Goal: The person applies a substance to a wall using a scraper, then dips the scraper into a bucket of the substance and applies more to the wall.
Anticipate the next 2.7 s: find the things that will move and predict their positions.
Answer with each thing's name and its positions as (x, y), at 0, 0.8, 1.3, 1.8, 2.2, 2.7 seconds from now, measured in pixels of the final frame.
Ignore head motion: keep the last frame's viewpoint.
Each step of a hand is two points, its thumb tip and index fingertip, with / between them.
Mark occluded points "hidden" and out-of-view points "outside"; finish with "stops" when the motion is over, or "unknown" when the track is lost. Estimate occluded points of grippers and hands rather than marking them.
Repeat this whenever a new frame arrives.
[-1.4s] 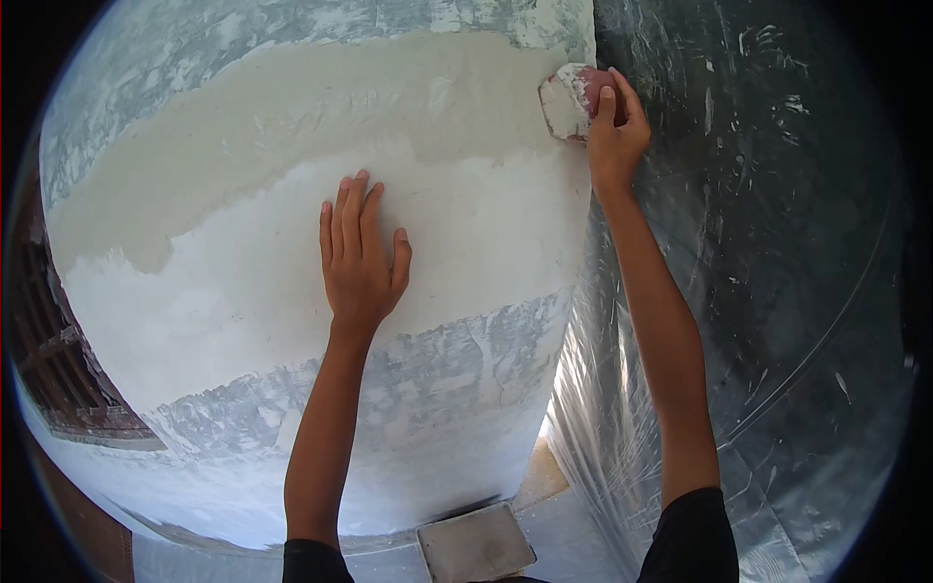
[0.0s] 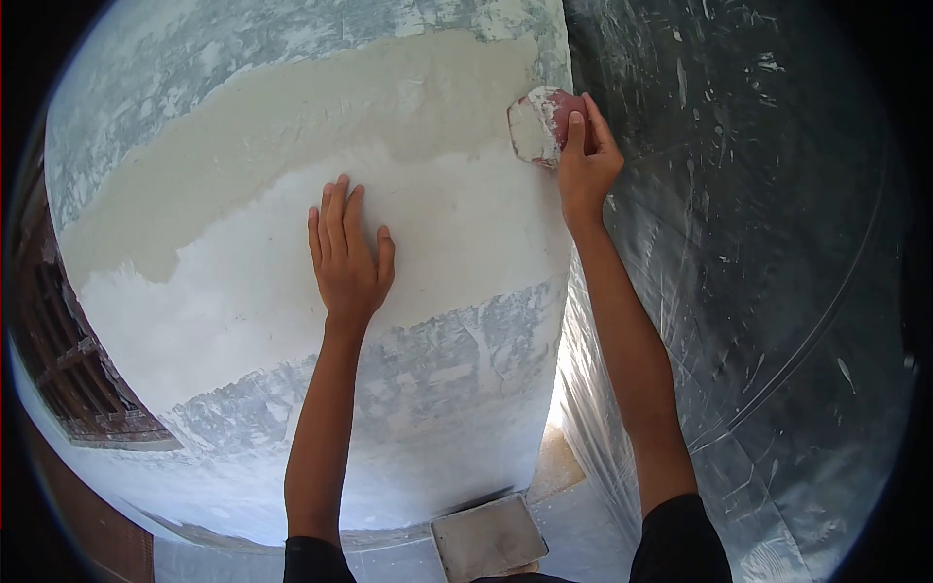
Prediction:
red plaster-covered scraper: (547, 124) (534, 111) (594, 104) (581, 105) (569, 108) (565, 131)
right hand: (581, 114)/(588, 98) (560, 102)/(565, 84) (612, 100)/(621, 83) (599, 101)/(607, 84) (598, 105)/(607, 91) (588, 124)/(596, 111)

